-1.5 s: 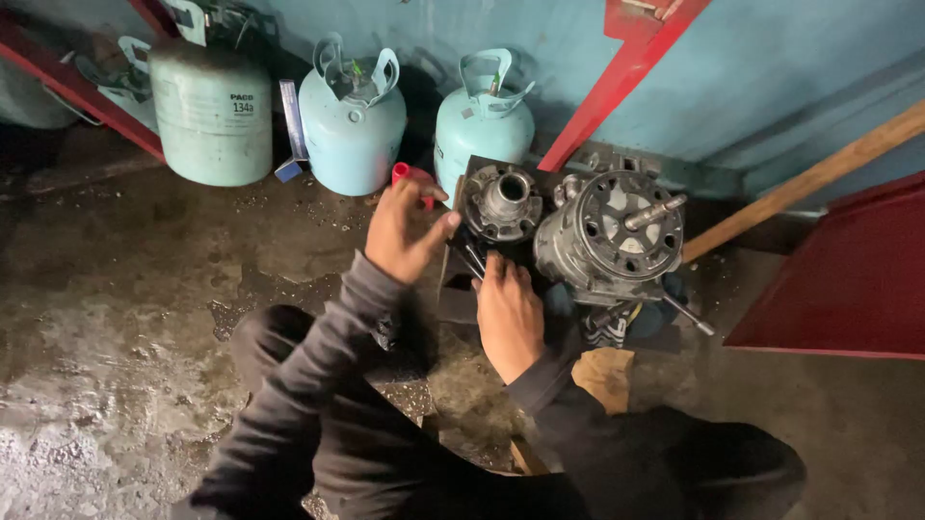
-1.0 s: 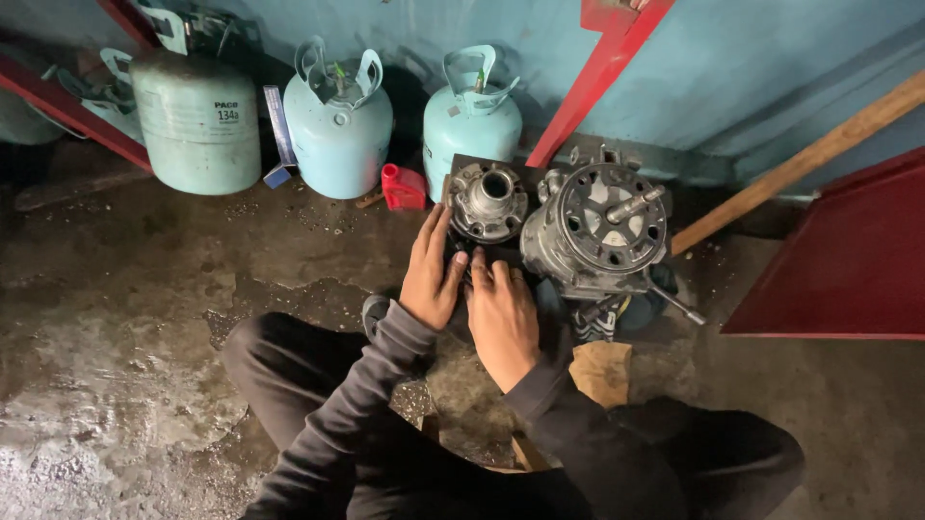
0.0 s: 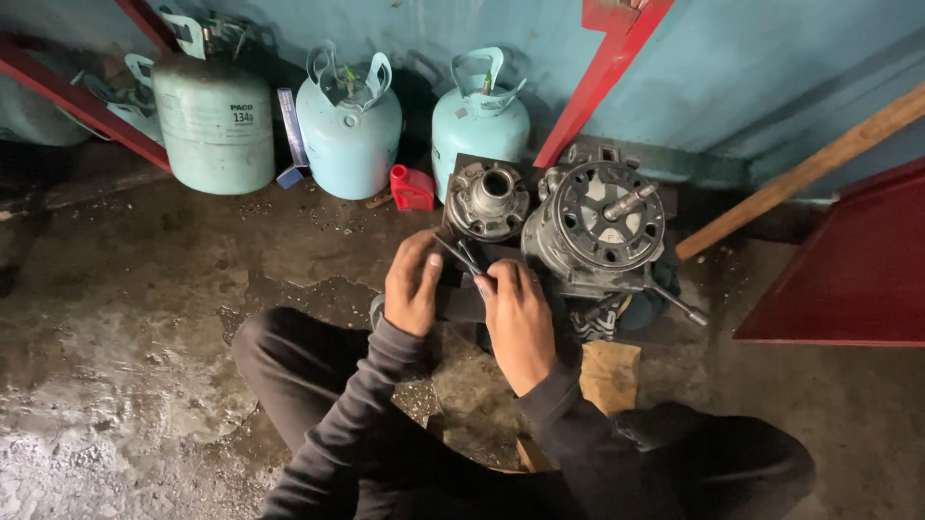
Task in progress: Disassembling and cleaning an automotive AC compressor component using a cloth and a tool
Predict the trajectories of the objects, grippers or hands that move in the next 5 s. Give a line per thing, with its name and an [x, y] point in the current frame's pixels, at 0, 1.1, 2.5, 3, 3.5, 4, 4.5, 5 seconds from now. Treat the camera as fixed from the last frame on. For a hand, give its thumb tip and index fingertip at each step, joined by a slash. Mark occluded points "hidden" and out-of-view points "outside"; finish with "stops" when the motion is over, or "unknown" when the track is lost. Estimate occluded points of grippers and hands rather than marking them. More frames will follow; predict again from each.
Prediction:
long black bolt: [457, 254] [652, 266] hidden hidden [622, 252] [702, 229] [725, 230] [754, 292]
bunch of long black bolts: [471, 261] [506, 319] stops
left hand: [441, 258]/[441, 234] [482, 283]/[466, 240] [494, 283]/[475, 240] [495, 284]/[474, 241] [494, 283]/[473, 240] [494, 283]/[473, 240] [491, 283]/[474, 239] [484, 283]/[474, 250]
right hand: [474, 281]/[490, 275] [696, 270]/[707, 256] [628, 267]/[633, 269] [630, 267]/[626, 254] [643, 256]/[642, 239] [791, 215]/[785, 195] [819, 225]/[814, 206] [869, 304]/[889, 272]

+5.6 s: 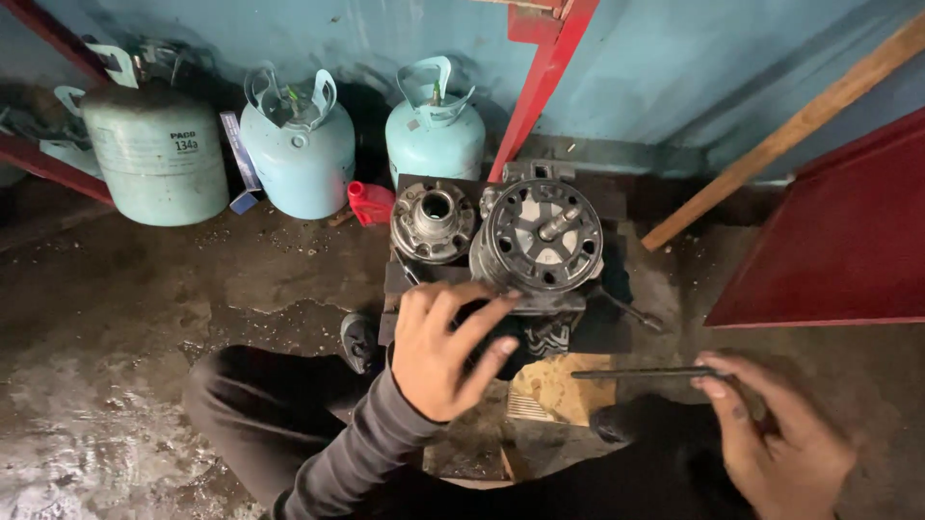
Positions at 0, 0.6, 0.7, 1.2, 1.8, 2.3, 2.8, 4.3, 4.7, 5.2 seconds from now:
long black bolt: [646, 373] [648, 413] [650, 424] [673, 373] [579, 409] [516, 435] [499, 391] [429, 312] [409, 309] [408, 288]
Y-shaped socket wrench: [601, 293] [601, 293] [601, 293] [601, 293] [601, 293] [601, 293] [601, 293] [710, 238] [730, 211] outside
left hand: [510, 339]/[511, 291] [544, 334]/[548, 296] [542, 341]/[545, 302] [544, 370]/[540, 323] [518, 420]/[518, 403] [494, 447]/[481, 435] [532, 425]/[538, 432] [432, 328]/[455, 329] [403, 329]/[432, 342] [408, 319]/[433, 311]
right hand: [707, 390]/[720, 364] [728, 440]/[707, 415] [736, 430]/[707, 427] [757, 374]/[763, 353] [660, 411]/[666, 400] [580, 445]/[567, 450] [533, 438]/[518, 444] [708, 259]/[686, 260] [735, 217]/[703, 240] outside/[585, 21]

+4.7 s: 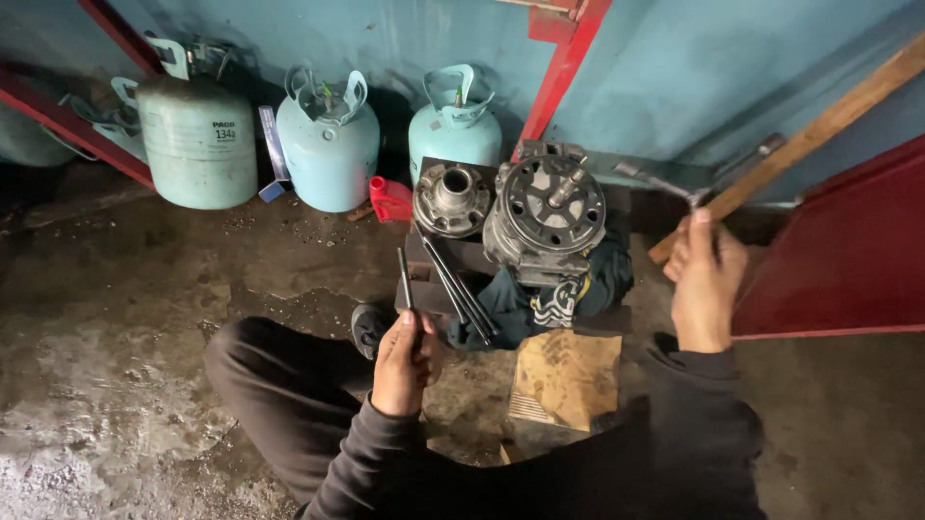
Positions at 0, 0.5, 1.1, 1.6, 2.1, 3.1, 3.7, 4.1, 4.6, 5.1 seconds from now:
long black bolt: [409, 296] [408, 276] [414, 294] [415, 291] [442, 276] [525, 373] [501, 361] [487, 356] [439, 274] [411, 259]
Y-shaped socket wrench: [697, 198] outside outside outside outside hidden hidden hidden hidden hidden
left hand: [402, 314]/[429, 328] [407, 304]/[430, 298] [412, 317]/[436, 301] [412, 316]/[438, 303] [437, 302]/[460, 321] [482, 343]/[458, 361] [448, 318]/[459, 327] [470, 327]/[483, 335] [440, 300]/[448, 317] [423, 281]/[422, 283]
right hand: [707, 209]/[680, 232] outside/[560, 31] outside outside [534, 187]/[549, 182] [572, 406]/[565, 410] [540, 398]/[528, 408] [508, 390]/[501, 408] [486, 395]/[471, 386] [478, 348]/[493, 312]

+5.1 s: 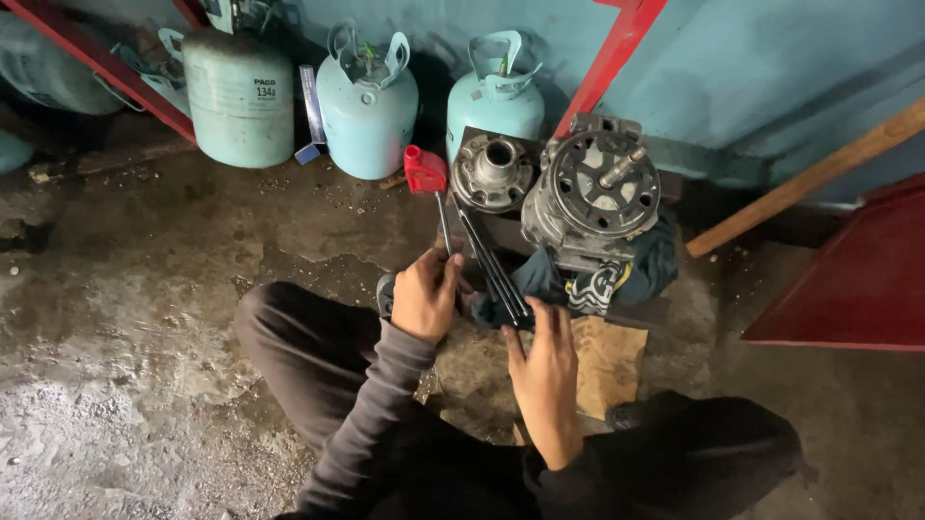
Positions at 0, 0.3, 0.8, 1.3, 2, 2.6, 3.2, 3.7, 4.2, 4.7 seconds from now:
bunch of long black bolts: [494, 270] [487, 267] [469, 264] [465, 264] [463, 267] [470, 273] stops
round metal compressor cover: [493, 172] [493, 172] [493, 172] [493, 172] [493, 172] [501, 180] [507, 164] [494, 138] [461, 160] [443, 273]
dark cloth: [538, 282] [538, 282] [538, 282] [538, 282] [538, 282] [538, 282] [538, 282] [538, 282] [538, 282] [537, 340]
left hand: [457, 263]/[455, 265] [461, 260]/[449, 249] [467, 266]/[450, 259] [471, 271]/[446, 249] [462, 260]/[434, 246] [508, 191]/[497, 128] [515, 171]/[506, 133] [498, 139]/[480, 96] [437, 162]/[426, 120] [400, 269]/[417, 232]
right hand: [507, 336]/[527, 301] [503, 329]/[517, 298] [474, 334]/[486, 307] [473, 331]/[483, 304] [491, 344]/[498, 317] [530, 372]/[534, 348] [522, 376]/[522, 352] [523, 377]/[524, 354] [527, 355]/[551, 331] [565, 371]/[564, 361]

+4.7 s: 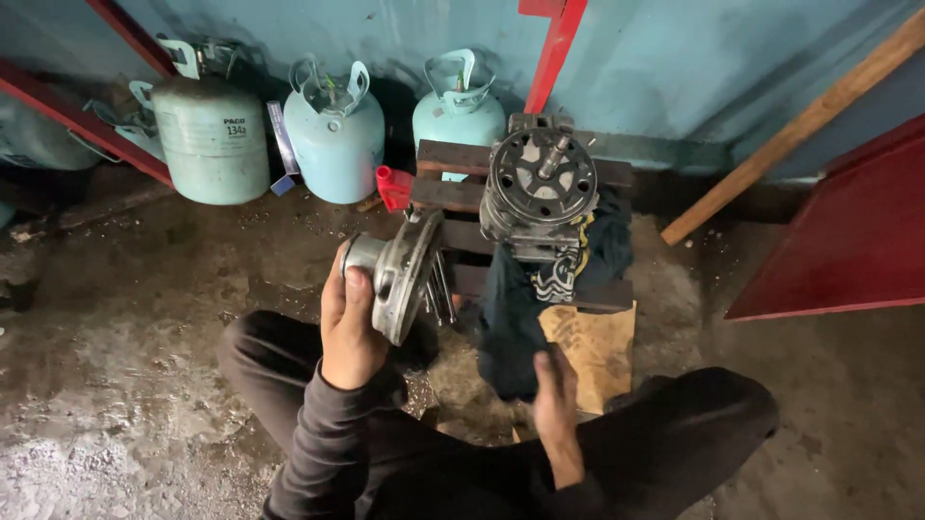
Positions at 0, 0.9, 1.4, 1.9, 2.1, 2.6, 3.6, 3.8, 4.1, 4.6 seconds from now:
round metal compressor cover: [400, 274] [411, 299] [417, 296] [421, 299] [436, 296] [480, 316] [508, 336] [502, 338] [502, 342] [493, 323]
dark cloth: [509, 332] [520, 380] [476, 356] [490, 379] [529, 375] [564, 348] [556, 320] [548, 308] [549, 313] [521, 346]
left hand: [356, 274]/[373, 239] [362, 297]/[388, 262] [367, 300]/[394, 272] [370, 301]/[401, 286] [380, 295]/[410, 274] [412, 302]/[460, 287] [447, 313]/[496, 299] [467, 296]/[496, 298] [502, 314]/[503, 314] [476, 300]/[504, 306]
right hand: [544, 360]/[544, 352] [549, 416]/[545, 367] [470, 414]/[466, 387] [520, 436]/[498, 388] [561, 406]/[546, 370] [587, 377]/[602, 338] [536, 353]/[565, 327] [523, 350]/[550, 335] [531, 351]/[546, 347] [517, 403]/[509, 402]

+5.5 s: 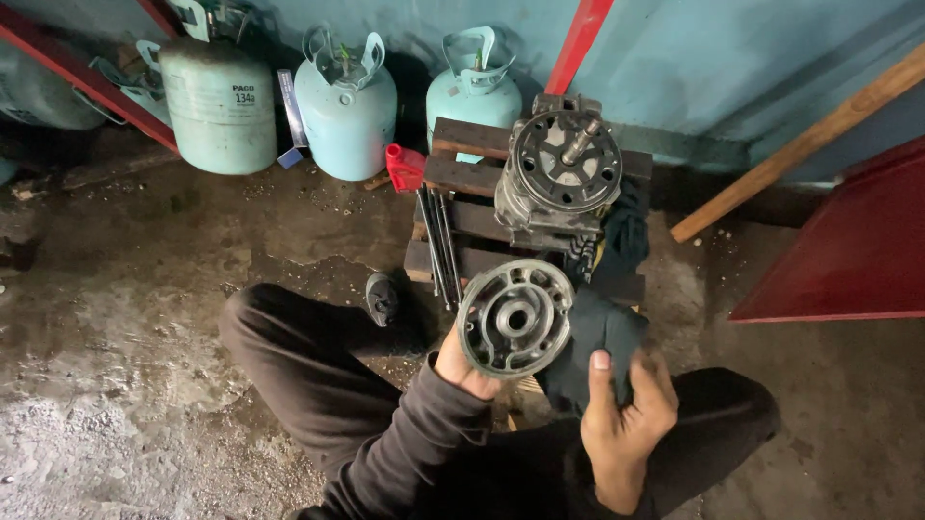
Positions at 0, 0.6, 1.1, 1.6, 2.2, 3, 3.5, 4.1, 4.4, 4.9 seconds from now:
round metal compressor cover: [516, 318] [518, 311] [568, 313] [541, 314] [526, 308] [538, 328] [538, 330] [538, 344] [542, 347] [537, 339]
dark cloth: [596, 344] [581, 316] [529, 309] [614, 350] [551, 317] [561, 341] [603, 355] [556, 339] [561, 344] [564, 358]
left hand: [474, 293]/[492, 301] [490, 276]/[506, 279] [526, 300]/[539, 303] [516, 292]/[532, 296] [457, 327]/[470, 332] [507, 288]/[529, 296] [515, 285]/[541, 295] [516, 302]/[538, 302] [522, 310]/[540, 305] [517, 305]/[520, 298]
right hand: [594, 358]/[601, 361] [559, 364]/[553, 330] [519, 373]/[497, 358] [641, 350]/[639, 313] [503, 370]/[491, 333] [555, 358]/[556, 322] [597, 352]/[598, 329] [557, 334]/[557, 319] [551, 338]/[561, 325] [537, 371]/[539, 343]

